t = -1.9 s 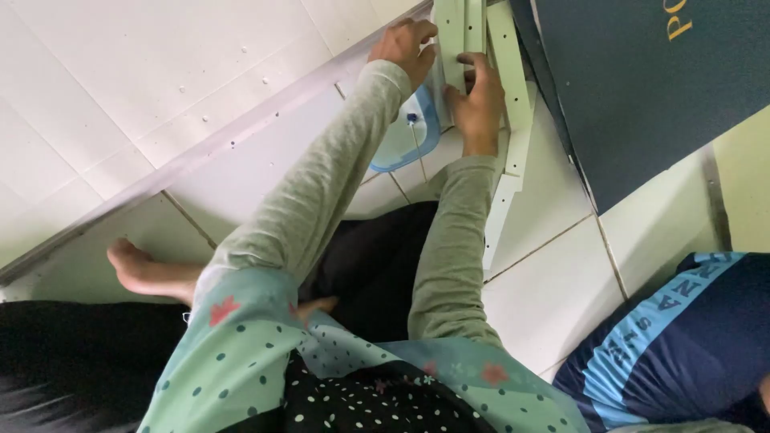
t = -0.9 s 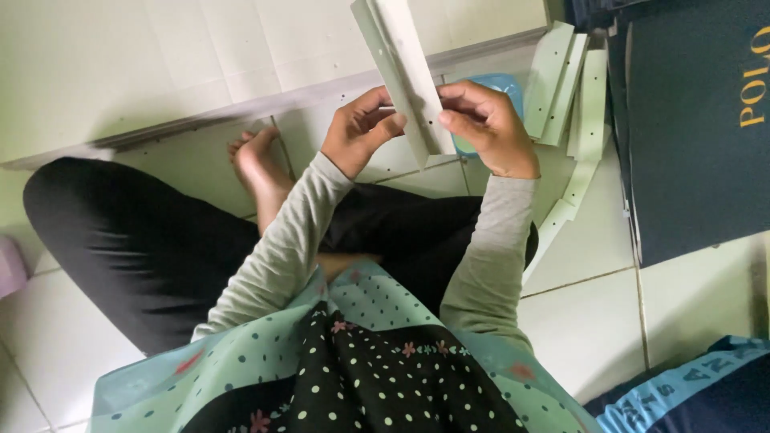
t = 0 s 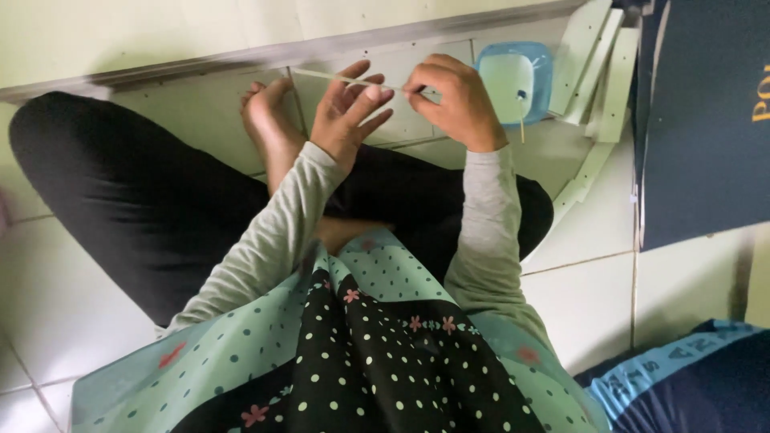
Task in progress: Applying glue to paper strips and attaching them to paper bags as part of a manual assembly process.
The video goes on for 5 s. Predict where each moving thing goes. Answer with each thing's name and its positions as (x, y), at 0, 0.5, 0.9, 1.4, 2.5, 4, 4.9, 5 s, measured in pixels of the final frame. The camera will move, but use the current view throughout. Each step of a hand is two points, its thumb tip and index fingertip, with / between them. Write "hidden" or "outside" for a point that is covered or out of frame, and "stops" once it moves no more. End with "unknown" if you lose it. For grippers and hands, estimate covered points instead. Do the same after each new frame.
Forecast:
white paper strip with two holes: (355, 82) (363, 112) (367, 115) (366, 115) (421, 91) (430, 91) (407, 105) (410, 101)
white paper strip with two holes: (355, 82) (405, 106) (403, 113) (393, 116) (429, 95) (426, 96) (363, 84) (337, 77)
thin wooden glue stick: (522, 117) (522, 117) (555, 91) (501, 88) (561, 68) (487, 72) (499, 61) (493, 62)
left hand: (373, 95)/(365, 64) (368, 119)/(358, 98) (372, 122)/(363, 101) (373, 125)/(364, 103) (432, 112)/(424, 75) (443, 111)/(432, 72) (391, 94)/(387, 96) (387, 107)/(384, 104)
right hand: (411, 96)/(412, 93) (550, 138)/(534, 101) (551, 100)/(551, 88) (512, 91)/(511, 78) (582, 68)/(598, 42) (501, 67)/(510, 45) (515, 59)/(522, 39) (507, 60)/(513, 44)

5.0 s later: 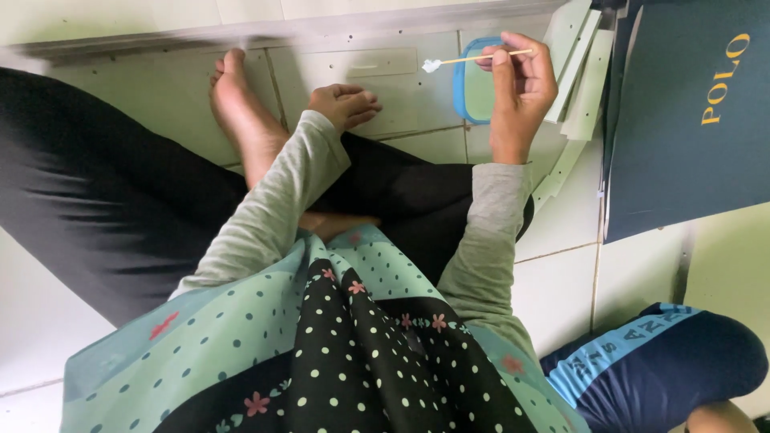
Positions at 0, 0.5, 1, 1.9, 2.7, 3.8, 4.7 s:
white paper strip with two holes: (390, 91) (382, 92) (390, 70) (394, 65) (397, 66) (390, 62) outside
thin wooden glue stick: (478, 58) (470, 52) (444, 68) (443, 71) (430, 66) (482, 123) (482, 123)
left hand: (367, 95)/(362, 92) (346, 122)/(346, 101) (359, 92)/(364, 76) (363, 94)/(370, 74) (366, 97)/(374, 76) (354, 108)/(363, 74) outside
right hand: (497, 56)/(505, 39) (489, 50)/(496, 34) (464, 64)/(468, 51) (459, 63)/(464, 58) (445, 60)/(450, 55) (388, 108)/(393, 76) (74, 94)/(33, 82)

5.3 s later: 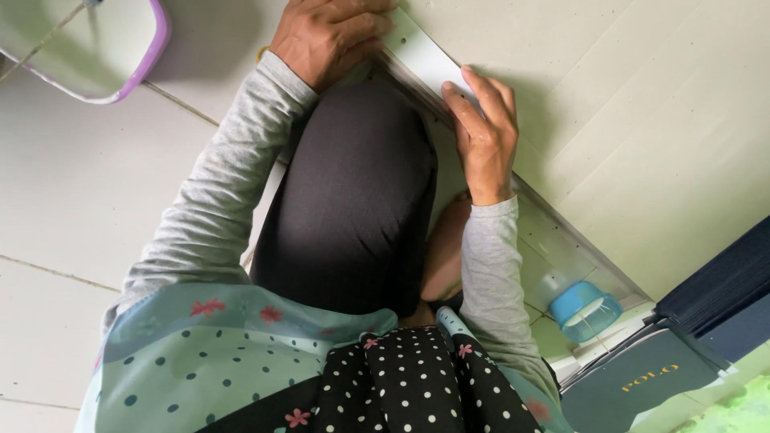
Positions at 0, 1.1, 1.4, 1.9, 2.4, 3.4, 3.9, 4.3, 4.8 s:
white paper strip with two holes: (411, 54) (429, 65) (429, 62) (429, 66) (424, 63) (423, 59) (419, 53) (430, 38) (449, 26)
left hand: (382, 42)/(383, 23) (384, 33)/(378, 25) (383, 30)/(379, 24) (378, 60)/(419, 53) (374, 46)/(420, 55) (360, 42)/(417, 49) (365, 39)/(411, 45) (359, 15)/(414, 23) (496, 110)/(501, 101)
right hand: (451, 98)/(441, 86) (474, 119)/(474, 112) (474, 115)/(473, 108) (465, 121)/(461, 107) (454, 118)/(453, 95) (467, 114)/(465, 103) (465, 114)/(464, 100) (484, 120)/(486, 96) (580, 267)/(606, 248)

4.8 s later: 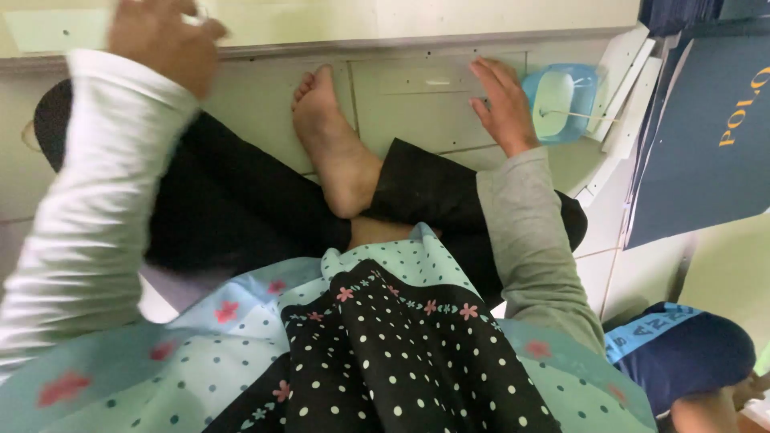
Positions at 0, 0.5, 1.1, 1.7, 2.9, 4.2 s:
white paper strip with two holes: (431, 79) (450, 80) outside outside outside outside
left hand: (210, 38)/(212, 25) (410, 75)/(415, 66) (492, 71)/(493, 37) (432, 27)/outside (443, 15)/outside (447, 16)/outside
right hand: (473, 105)/(470, 65) (485, 95)/(485, 44) (507, 55)/(526, 26) (532, 13)/outside (527, 8)/outside (542, 8)/outside

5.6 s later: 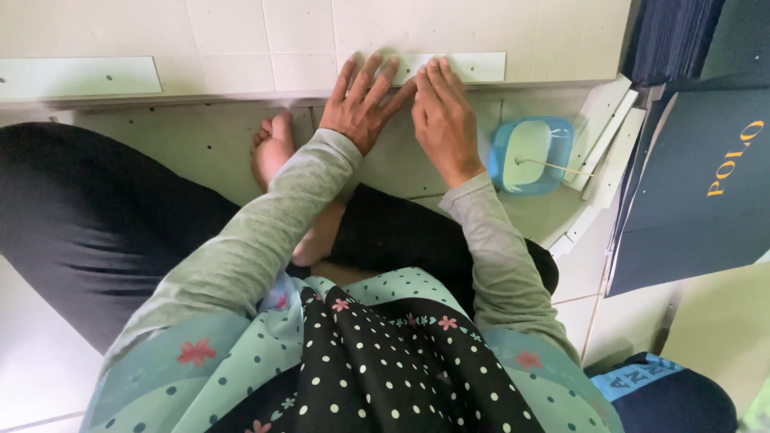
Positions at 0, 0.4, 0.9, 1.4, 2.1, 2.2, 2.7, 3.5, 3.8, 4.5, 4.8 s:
white paper strip with two holes: (443, 67) (431, 73) (418, 75) (418, 79) (391, 82) stops
navy POLO paper bag sheet with cream inside: (301, 42) (301, 42) (301, 42) (301, 42) (301, 42) (301, 42) (214, 10) (200, 3) outside outside outside
left hand: (380, 102)/(414, 74) (380, 105)/(414, 78) (370, 105)/(406, 77) (374, 105)/(405, 77) (79, 72)/(43, 48) (5, 96)/outside outside (110, 58)/(79, 64) (253, 49)/(217, 11) (271, 23)/outside (281, 23)/outside
right hand: (421, 95)/(423, 68) (441, 91)/(448, 67) (411, 93)/(407, 83) (408, 86)/(411, 68) (408, 70)/(406, 55) (325, 80)/(312, 58) (202, 117)/(179, 96) (118, 40)/(141, 46) outside (382, 13)/outside outside

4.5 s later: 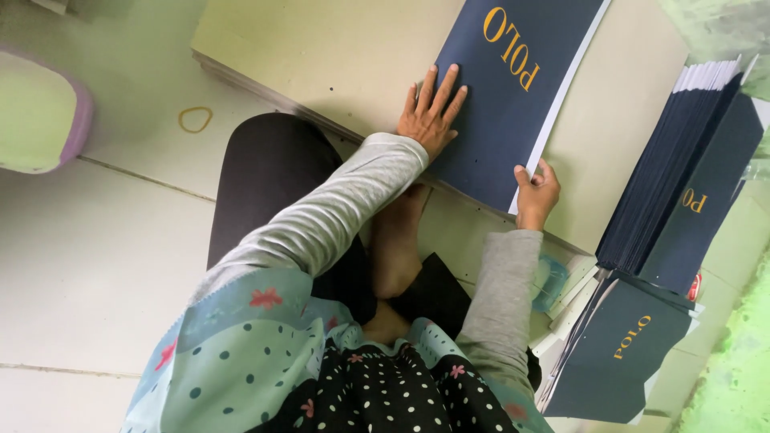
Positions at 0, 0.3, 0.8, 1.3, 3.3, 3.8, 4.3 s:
navy POLO paper bag sheet with cream inside: (529, 78) (537, 60) (545, 30) (551, 35) outside (561, 32) (519, 69)
left hand: (450, 135)/(465, 86) (458, 139)/(466, 87) (458, 111)/(464, 84) (460, 109)/(463, 84) (468, 122)/(468, 71) (463, 142)/(462, 91) (456, 165)/(453, 137)
right hand: (521, 171)/(540, 159) (521, 81)/(550, 56) outside outside unknown

